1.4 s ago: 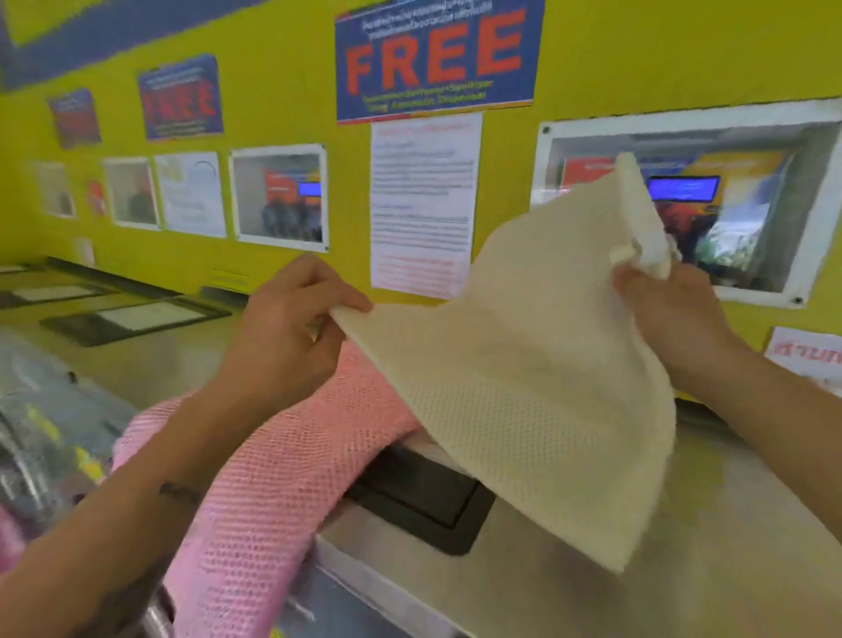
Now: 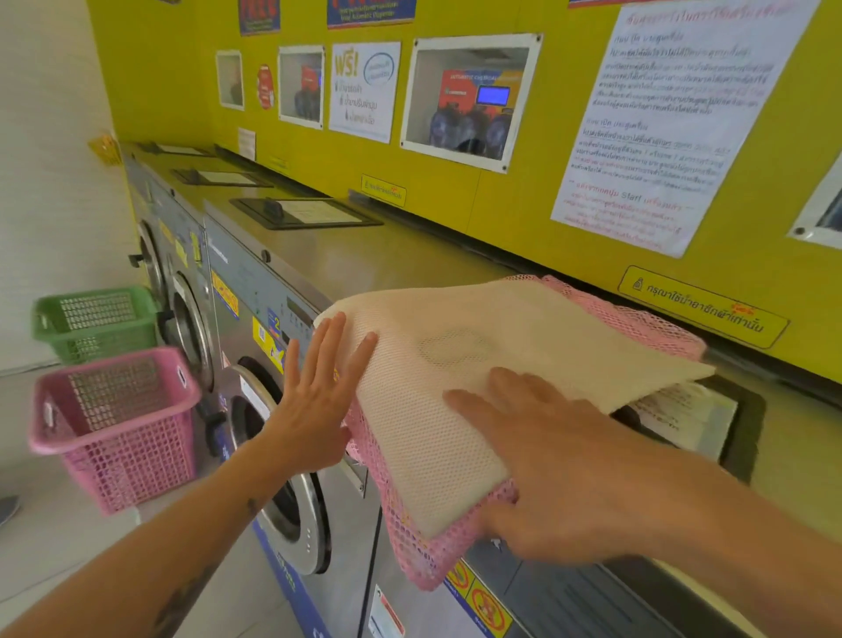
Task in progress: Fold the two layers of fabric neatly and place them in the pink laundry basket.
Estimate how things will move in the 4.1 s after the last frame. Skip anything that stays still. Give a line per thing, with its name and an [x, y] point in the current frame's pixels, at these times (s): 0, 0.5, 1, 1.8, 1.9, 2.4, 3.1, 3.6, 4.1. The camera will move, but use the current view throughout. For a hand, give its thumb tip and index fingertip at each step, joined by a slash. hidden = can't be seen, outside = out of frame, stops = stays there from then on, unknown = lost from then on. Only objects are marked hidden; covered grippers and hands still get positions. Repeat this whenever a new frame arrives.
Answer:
cream mesh laundry bag: [493, 362] [484, 349] [502, 345] [742, 342] [772, 295] [694, 355] [631, 403] [604, 403] [539, 473]
pink mesh laundry bag: [428, 542] [426, 505] [481, 470] outside outside [594, 303] [514, 333] [486, 333] [519, 391]
left hand: [343, 427]/[366, 331] [351, 458]/[364, 353] [388, 456]/[381, 366] [439, 376]/[490, 386] [464, 326]/[494, 330] [468, 194]/[450, 188] [457, 305]/[474, 283] [419, 323]/[404, 299] [444, 382]/[417, 304]
right hand: [475, 525]/[440, 390] [466, 464]/[436, 415] [533, 426]/[475, 418] [768, 432]/[744, 387] [782, 379]/[765, 314] [668, 242]/[653, 242] [582, 333]/[603, 338] [528, 326]/[523, 285] [541, 367]/[519, 282]

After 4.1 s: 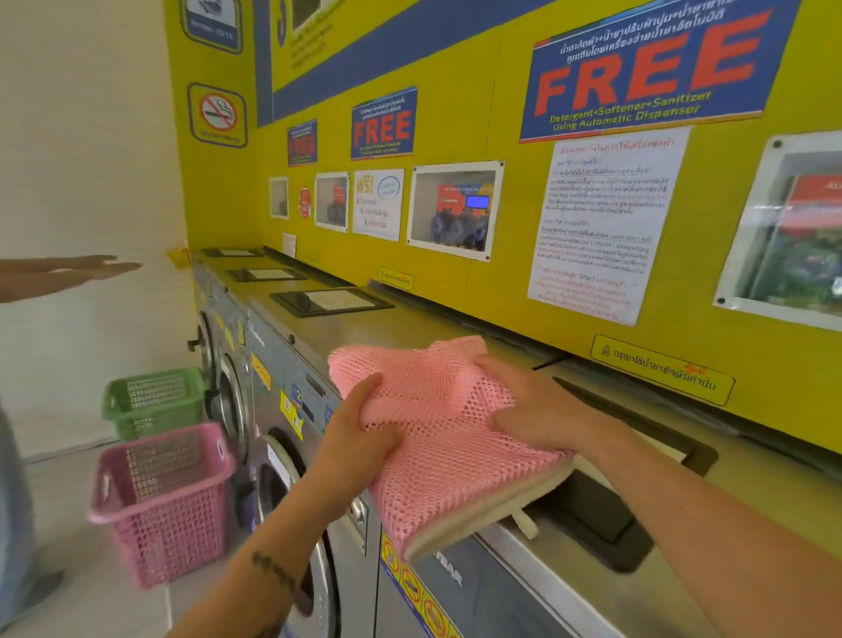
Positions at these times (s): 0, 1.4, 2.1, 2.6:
cream mesh laundry bag: [487, 513] outside outside outside
pink mesh laundry bag: [441, 434] outside outside outside
left hand: [404, 434]/[387, 374] outside outside outside
right hand: [489, 422]/[472, 354] outside outside outside

